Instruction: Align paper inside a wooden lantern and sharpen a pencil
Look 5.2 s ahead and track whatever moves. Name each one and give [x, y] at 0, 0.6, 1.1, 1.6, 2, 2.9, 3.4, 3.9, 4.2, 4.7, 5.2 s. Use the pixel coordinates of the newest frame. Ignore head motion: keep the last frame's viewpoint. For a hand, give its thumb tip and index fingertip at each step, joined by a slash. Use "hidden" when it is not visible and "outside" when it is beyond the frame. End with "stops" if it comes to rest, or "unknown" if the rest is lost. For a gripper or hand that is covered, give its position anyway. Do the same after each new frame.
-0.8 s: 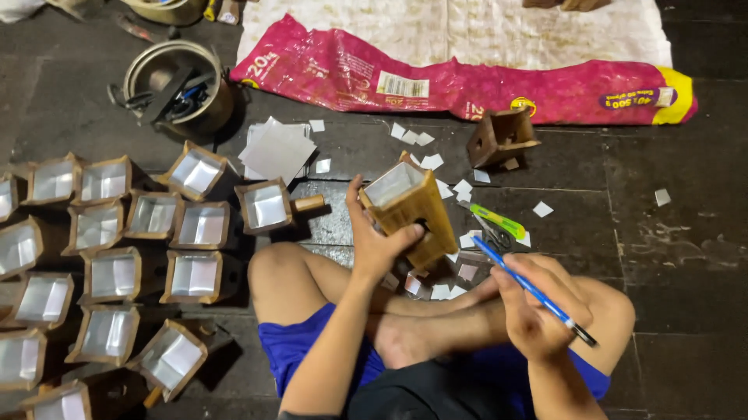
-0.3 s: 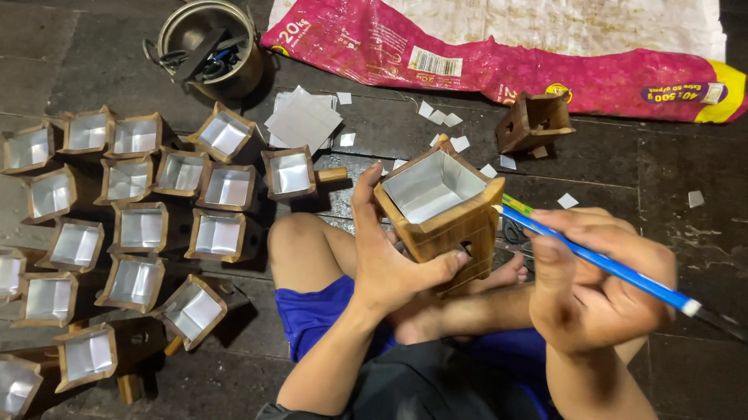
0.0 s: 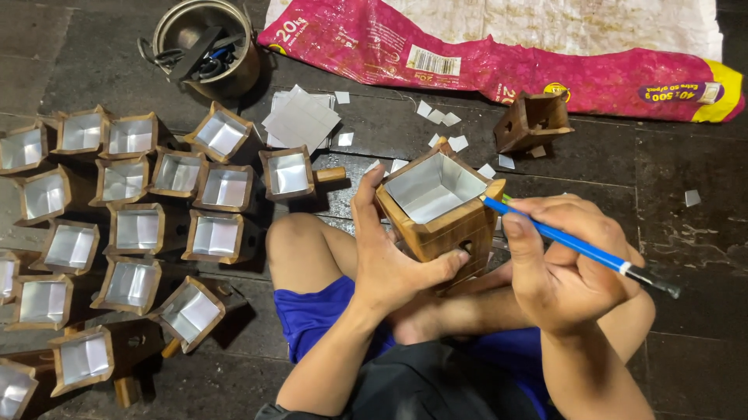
wooden lantern box: [444, 218] [440, 210] [436, 205] [436, 204] [438, 230] [442, 234] [439, 235] [418, 233] [415, 255] [396, 253] [424, 201]
blue pencil: [575, 244] [567, 215] [577, 198] [594, 206] [645, 243] [586, 248] [579, 253] [564, 231] [675, 247] [605, 236] [498, 198]
folded silver paper liner: [435, 188] [435, 181] [432, 182] [431, 181] [434, 187] [446, 200] [447, 201] [424, 201] [417, 232] [393, 222] [424, 179]
left hand: [461, 257]/[381, 169] [458, 247]/[383, 162] [456, 247]/[376, 161] [453, 248]/[373, 157] [397, 239]/[374, 149] [382, 236]/[383, 181] [379, 237]/[387, 182] [378, 240]/[395, 186] [382, 231]/[399, 174] [359, 226]/[375, 167] [425, 223]/[401, 173]
right hand: [513, 217]/[541, 218] [505, 194]/[524, 197] [516, 181]/[532, 186] [532, 186]/[544, 199] [613, 226]/[653, 228] [506, 226]/[523, 229] [494, 235]/[516, 238] [500, 215]/[516, 218] [635, 240]/[649, 222] [554, 205]/[572, 209] [489, 197]/[495, 189]

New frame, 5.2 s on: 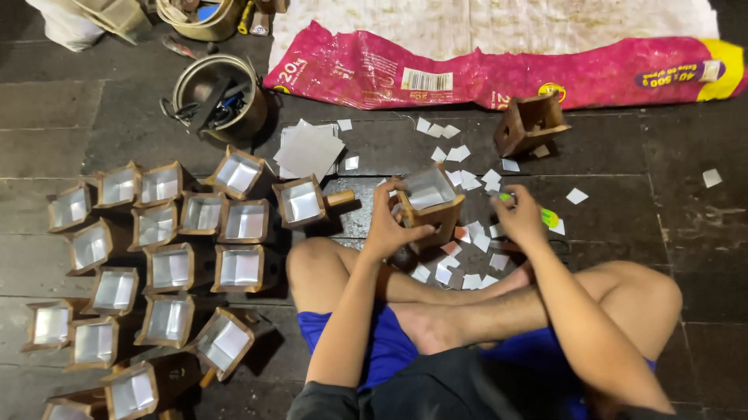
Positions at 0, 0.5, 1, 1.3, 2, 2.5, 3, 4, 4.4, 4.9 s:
wooden lantern box: [430, 210] [437, 205] [429, 210] [441, 207] [446, 203] [446, 203] [444, 201] [447, 198] stops
folded silver paper liner: [428, 189] [437, 197] [429, 205] [440, 202] [446, 200] [446, 200] [443, 198] [446, 194] [446, 190] [448, 188]
left hand: [434, 231]/[406, 186] [437, 229]/[416, 187] [409, 207]/[403, 205] [421, 206]/[413, 196] [433, 194]/[420, 191] [420, 195]/[410, 190] [420, 196]/[418, 189] [431, 208]/[419, 181] [432, 205]/[420, 181] [435, 202]/[422, 175]
right hand: [496, 199]/[502, 191] [457, 196]/[455, 190] [449, 203]/[450, 195] [457, 200]/[459, 192] [468, 205]/[478, 200] [466, 195]/[478, 187] [465, 197]/[475, 194] [460, 213]/[464, 220] [464, 205]/[464, 206] [465, 203]/[462, 204]

